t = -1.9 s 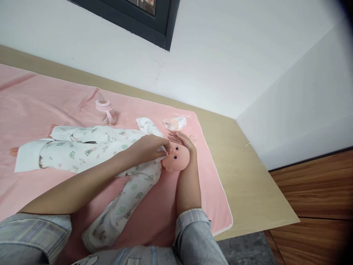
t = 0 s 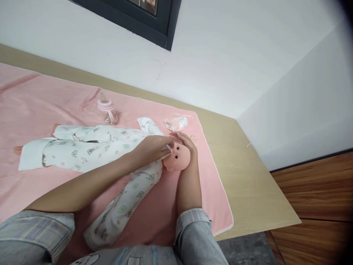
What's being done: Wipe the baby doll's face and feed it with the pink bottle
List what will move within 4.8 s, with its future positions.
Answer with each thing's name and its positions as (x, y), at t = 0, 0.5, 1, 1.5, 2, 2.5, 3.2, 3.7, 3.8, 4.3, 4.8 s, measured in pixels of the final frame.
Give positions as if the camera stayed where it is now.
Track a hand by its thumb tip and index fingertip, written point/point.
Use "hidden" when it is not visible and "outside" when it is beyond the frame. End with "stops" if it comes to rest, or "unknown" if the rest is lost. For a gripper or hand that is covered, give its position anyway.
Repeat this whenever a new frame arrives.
white folded wipe: (168, 149) (168, 147) (157, 131) (158, 132) (170, 132) (185, 131) (179, 122) (179, 122) (179, 122) (179, 122) hidden
pink baby bottle: (108, 110) (108, 110) (108, 110) (108, 110) (108, 110) (108, 110) (104, 110) (105, 111) (106, 111) (116, 101) (156, 123)
clear bottle cap: (194, 138) (194, 138) hidden hidden hidden hidden hidden (193, 135) (193, 136) (197, 132) (172, 119)
left hand: (168, 149)/(171, 149) (168, 145)/(171, 145) (162, 125)/(163, 120) (160, 125)/(161, 118) (156, 121)/(158, 112) (96, 90)/(91, 82) (105, 118)/(100, 94) unknown
right hand: (175, 134)/(173, 133) (176, 133)/(173, 133) (183, 132)/(176, 129) (170, 138)/(159, 136) (178, 128)/(174, 127) (189, 130)/(188, 125) (188, 126)/(186, 122) (190, 136)/(196, 131) (190, 138)/(198, 131) (193, 130)/(202, 125) (164, 127)/(180, 104)

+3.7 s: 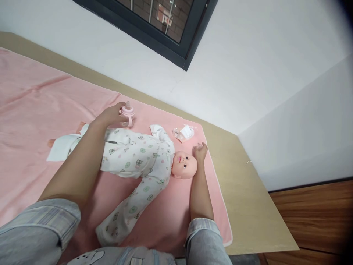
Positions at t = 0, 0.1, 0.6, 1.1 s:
pink baby bottle: (126, 116) (126, 116) (142, 110) (178, 134)
clear bottle cap: (199, 146) (199, 147) (204, 144) (194, 133)
right hand: (196, 147)/(202, 142) (195, 149)/(203, 143) (200, 142)/(208, 138) (186, 139)/(200, 121)

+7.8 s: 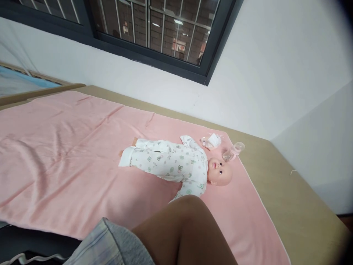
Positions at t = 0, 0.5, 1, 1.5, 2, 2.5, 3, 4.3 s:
pink baby bottle: (232, 153) (232, 153) (232, 153) (232, 151) (232, 151) (233, 137) (209, 138) (168, 134)
clear bottle cap: (239, 147) (239, 147) (239, 147) (240, 144) (240, 145) (246, 135) (220, 137) (224, 152)

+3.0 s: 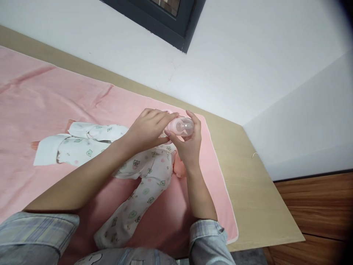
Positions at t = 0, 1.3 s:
pink baby bottle: (173, 127) (126, 117)
clear bottle cap: (186, 127) (198, 139)
left hand: (172, 133)/(177, 117) (123, 120)/(125, 109)
right hand: (169, 130)/(187, 109) (201, 136)/(205, 134)

